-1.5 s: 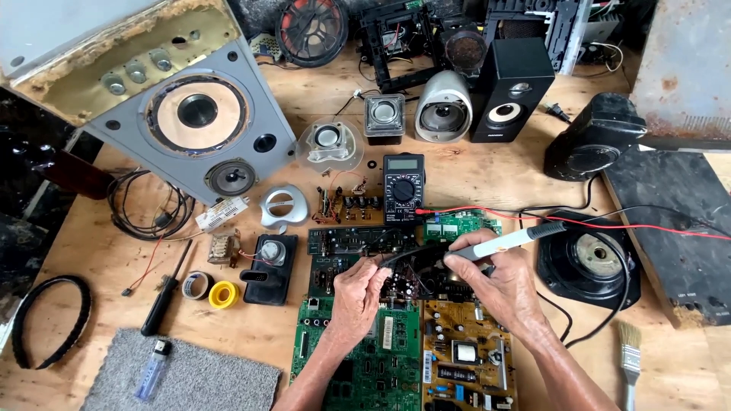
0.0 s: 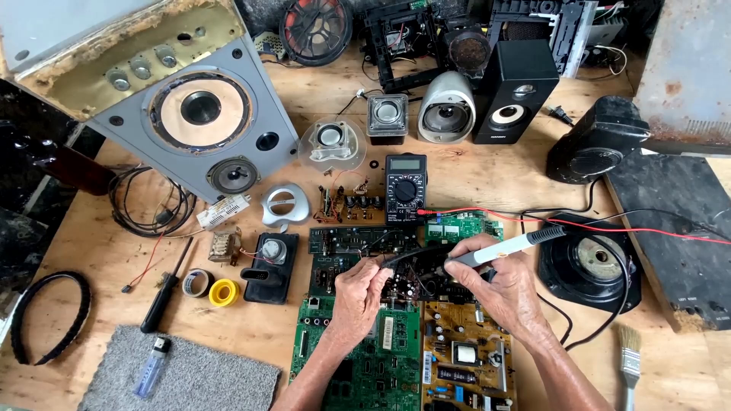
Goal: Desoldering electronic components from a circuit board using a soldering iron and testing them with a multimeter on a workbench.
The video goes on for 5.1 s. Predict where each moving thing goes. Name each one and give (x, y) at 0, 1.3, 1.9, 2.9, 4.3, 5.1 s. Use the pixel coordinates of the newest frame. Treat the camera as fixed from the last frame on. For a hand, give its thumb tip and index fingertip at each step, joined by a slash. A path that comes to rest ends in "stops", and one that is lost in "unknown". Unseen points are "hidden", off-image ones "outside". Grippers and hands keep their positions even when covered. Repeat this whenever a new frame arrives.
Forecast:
grey and white soldering iron: (491, 252) (488, 254) (484, 252) (488, 251) (510, 298) (509, 309)
black speaker panel with driver and small circuit board: (425, 263) (423, 264) (422, 264) (424, 261) (445, 261) (443, 259)
right hand: (449, 264)/(451, 261) (447, 265)/(448, 262) (444, 264)/(447, 264) (449, 262)/(451, 261) (465, 294)/(472, 281) (467, 302)/(471, 290)

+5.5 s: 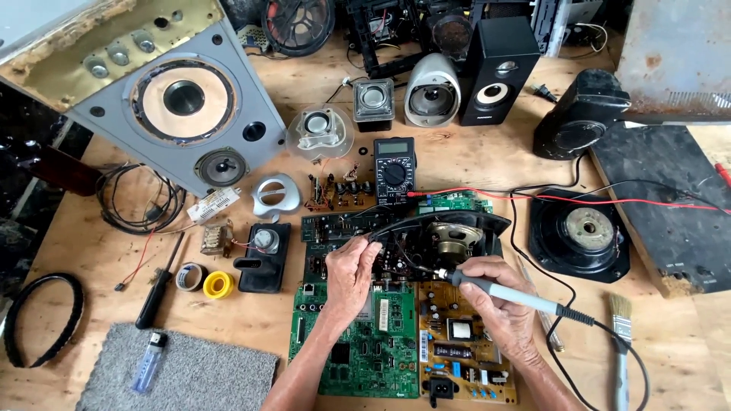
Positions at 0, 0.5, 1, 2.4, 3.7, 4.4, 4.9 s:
grey and white soldering iron: (503, 292) (505, 290) (505, 303) (510, 314) (503, 330) stops
black speaker panel with driver and small circuit board: (437, 235) (437, 232) (438, 231) (423, 217) (425, 220) stops
left hand: (376, 244)/(363, 266) (375, 241)/(359, 265) (376, 240)/(358, 263) (369, 244)/(355, 271) (372, 257)/(376, 266) (379, 259)/(376, 269) (379, 260)/(378, 267)
right hand: (463, 284)/(464, 273) (466, 281)/(468, 271) (470, 285)/(469, 280) (477, 291)/(476, 286) (467, 307)/(466, 304) stops

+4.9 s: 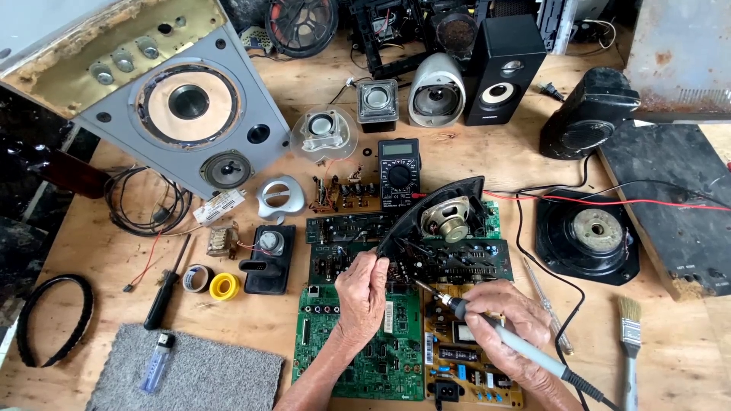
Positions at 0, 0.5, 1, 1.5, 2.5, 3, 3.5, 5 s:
grey and white soldering iron: (507, 337) (504, 335) (506, 335) (508, 335) (525, 336) (517, 340) (519, 339) (521, 344)
black speaker panel with driver and small circuit board: (431, 224) (431, 223) (429, 223) (432, 224) (437, 224) (448, 231) (452, 233) (446, 230)
left hand: (382, 262)/(381, 269) (382, 261)/(381, 267) (380, 261)/(381, 269) (381, 259)/(386, 255) (391, 259)/(390, 257) (409, 270)/(402, 268) (413, 273)/(404, 272) (408, 269)/(399, 276)
right hand: (471, 311)/(470, 308) (472, 311)/(471, 308) (470, 309)/(471, 307) (473, 309)/(472, 306) (491, 312)/(489, 309) (477, 316)/(477, 311) (479, 315)/(479, 313) (482, 318)/(482, 315)

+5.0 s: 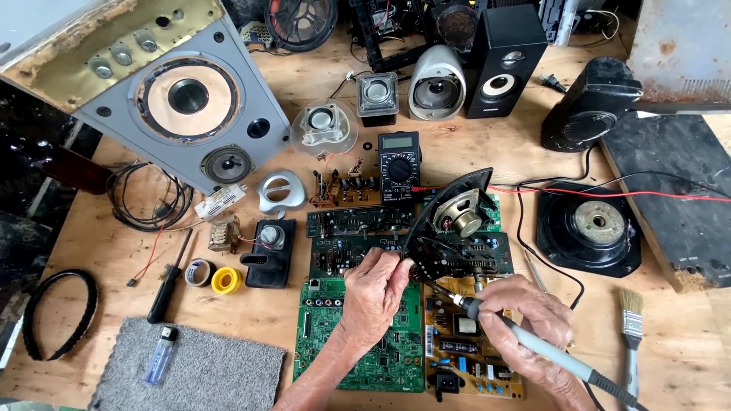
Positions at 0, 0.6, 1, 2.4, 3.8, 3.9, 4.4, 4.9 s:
grey and white soldering iron: (521, 336) (520, 335) (519, 338) (519, 332) (539, 325) (543, 325) (578, 287) (577, 300)
black speaker panel with driver and small circuit board: (447, 223) (442, 221) (440, 221) (445, 221) (436, 181) (443, 164) (458, 141) (495, 137)
left hand: (408, 262)/(399, 270) (404, 259)/(396, 271) (402, 257)/(393, 270) (395, 256)/(393, 256) (370, 196)/(373, 208) (378, 178)/(372, 204) (385, 164)/(385, 185) (435, 130)/(428, 151)
right hand: (482, 310)/(482, 308) (480, 311)/(488, 307) (480, 311)/(484, 312) (479, 304)/(480, 302) (501, 300)/(500, 298) (506, 297)/(504, 296) (573, 258)/(533, 271) (553, 273)/(526, 283)

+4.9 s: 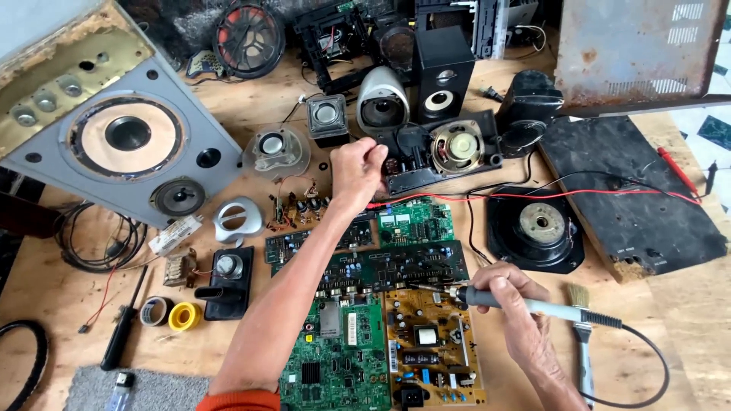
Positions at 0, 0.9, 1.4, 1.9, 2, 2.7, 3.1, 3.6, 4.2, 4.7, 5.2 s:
left hand: (382, 149)/(377, 170) (390, 145)/(388, 141) (395, 136)/(391, 137) (386, 162)/(369, 139) (380, 175)/(361, 154) (347, 176)/(341, 153) (351, 175)/(345, 153) (354, 166)/(348, 145) (384, 226)/(385, 209) (380, 235)/(380, 231) (388, 236)/(385, 232)
right hand: (496, 280)/(475, 292) (495, 276)/(477, 289) (494, 276)/(477, 291) (491, 278)/(475, 293) (489, 279)/(473, 294) (485, 277)/(470, 292) stops

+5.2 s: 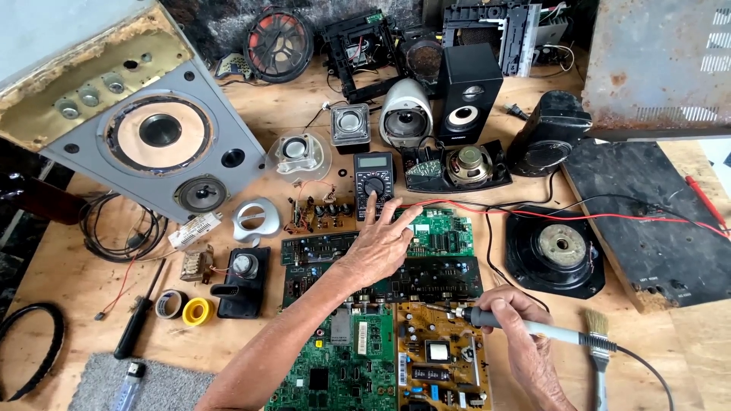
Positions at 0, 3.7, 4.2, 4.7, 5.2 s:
grey and white soldering iron: (525, 326) (516, 308) stops
right hand: (496, 299)/(480, 312) (493, 309)/(493, 296) stops

